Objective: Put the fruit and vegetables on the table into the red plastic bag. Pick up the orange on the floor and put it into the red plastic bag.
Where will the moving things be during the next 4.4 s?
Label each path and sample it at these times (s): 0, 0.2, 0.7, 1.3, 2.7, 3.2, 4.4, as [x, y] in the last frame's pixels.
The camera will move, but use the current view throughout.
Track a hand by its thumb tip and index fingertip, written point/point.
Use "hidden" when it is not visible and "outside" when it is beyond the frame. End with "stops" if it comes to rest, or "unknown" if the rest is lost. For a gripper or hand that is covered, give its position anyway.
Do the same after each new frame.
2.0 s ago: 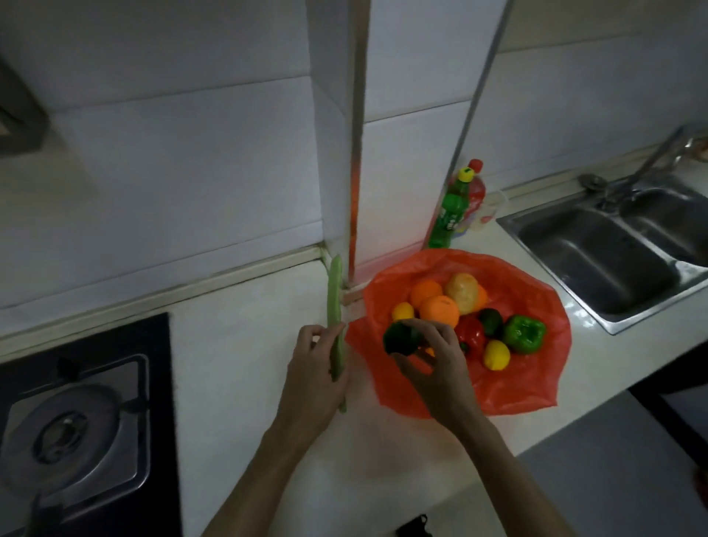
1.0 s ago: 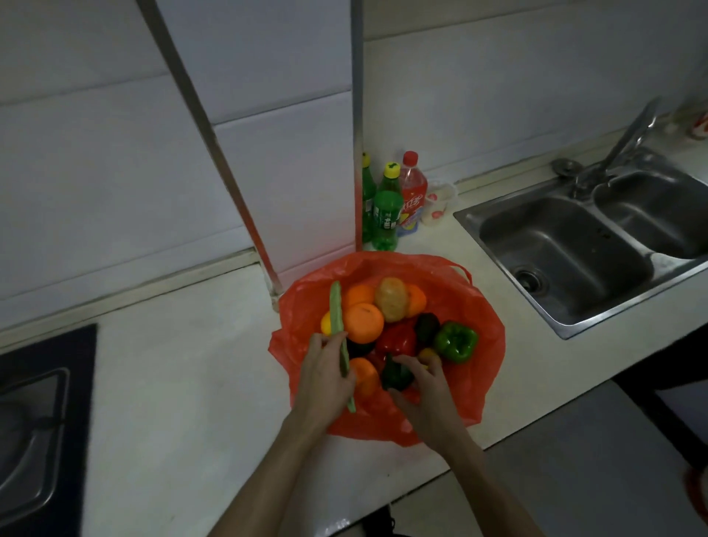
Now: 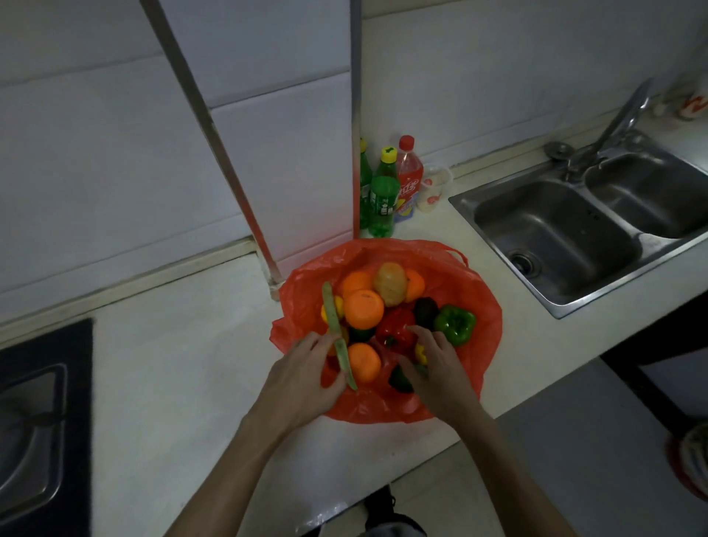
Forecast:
left hand: [351, 368]/[346, 330] [340, 386]/[341, 344] [365, 489]/[383, 450] outside outside outside outside
right hand: [399, 356]/[407, 324] [399, 379]/[414, 345] outside outside outside outside outside

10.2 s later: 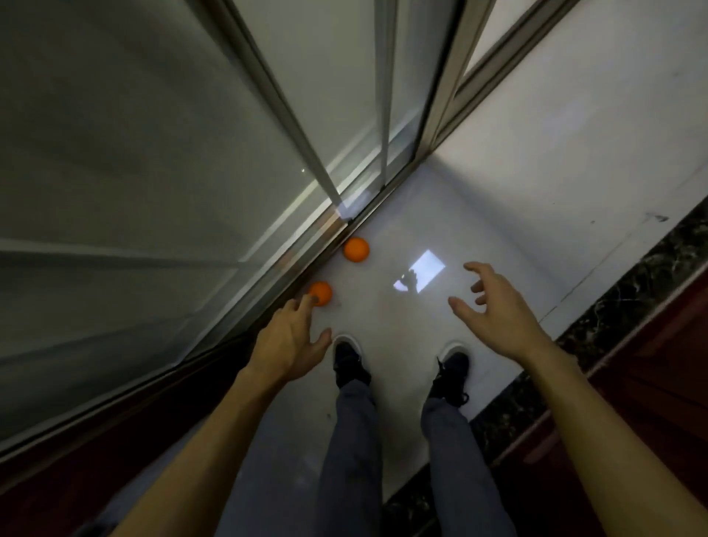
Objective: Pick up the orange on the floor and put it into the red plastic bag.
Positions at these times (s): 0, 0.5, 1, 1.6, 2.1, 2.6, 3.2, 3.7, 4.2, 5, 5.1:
orange: [320, 293] [320, 293] [324, 294] [376, 283] outside hidden hidden hidden hidden hidden hidden
orange: [355, 249] [355, 249] [351, 249] [464, 262] outside hidden hidden hidden hidden hidden hidden
left hand: [330, 327]/[314, 296] [332, 305]/[324, 285] [329, 302]/[324, 283] [388, 300]/[379, 264] outside unknown
right hand: [448, 298]/[462, 264] [387, 265]/[400, 248] [340, 257]/[353, 235] [443, 272]/[464, 241] outside unknown

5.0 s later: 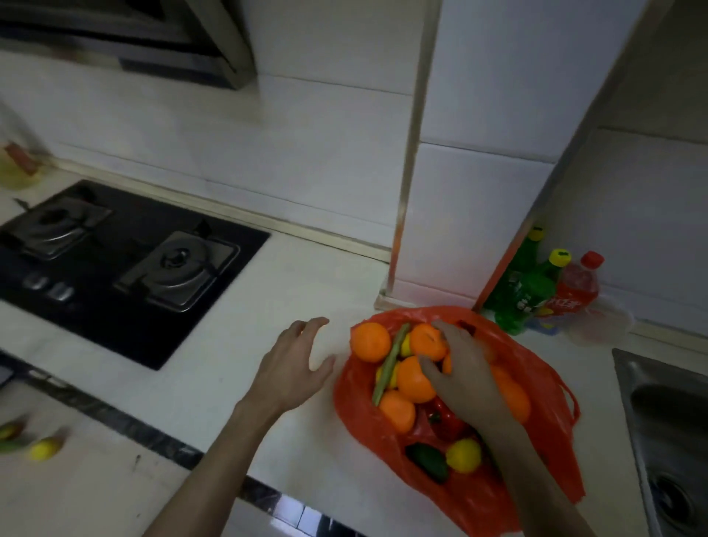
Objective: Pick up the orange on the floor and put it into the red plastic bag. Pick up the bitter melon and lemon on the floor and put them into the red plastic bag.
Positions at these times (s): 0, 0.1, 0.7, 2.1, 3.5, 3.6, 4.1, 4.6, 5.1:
green bitter melon: [9, 445] [9, 445] [9, 445] [9, 445] [9, 445] [9, 445] outside outside outside
large round yellow lemon: [44, 448] [44, 448] [44, 448] [44, 448] [44, 448] [44, 448] [40, 452] outside outside
left hand: [334, 352]/[326, 315] [289, 359]/[280, 321] outside outside outside outside outside outside outside
right hand: [420, 355]/[430, 321] [381, 353]/[389, 320] outside outside [3, 445]/[13, 430] [12, 451]/[23, 434] [31, 459]/[39, 441] outside outside

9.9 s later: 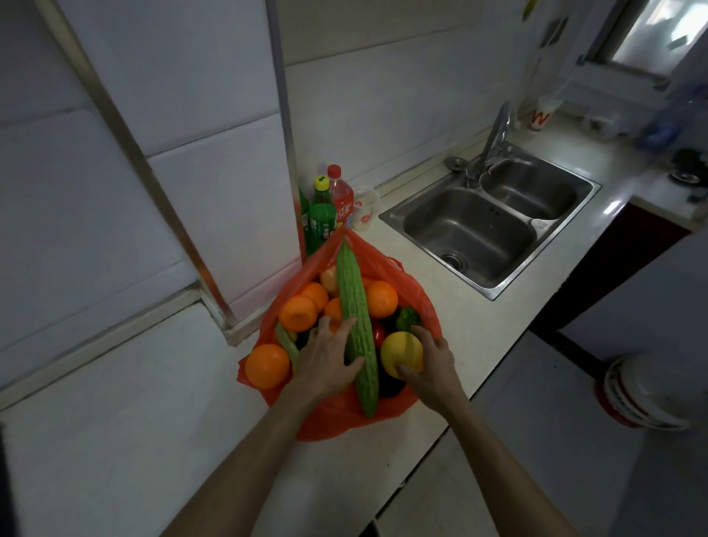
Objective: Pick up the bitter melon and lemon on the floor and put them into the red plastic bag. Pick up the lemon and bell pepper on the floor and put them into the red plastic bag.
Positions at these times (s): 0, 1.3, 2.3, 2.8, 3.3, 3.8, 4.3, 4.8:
right hand: [393, 366]/[412, 327] outside unknown

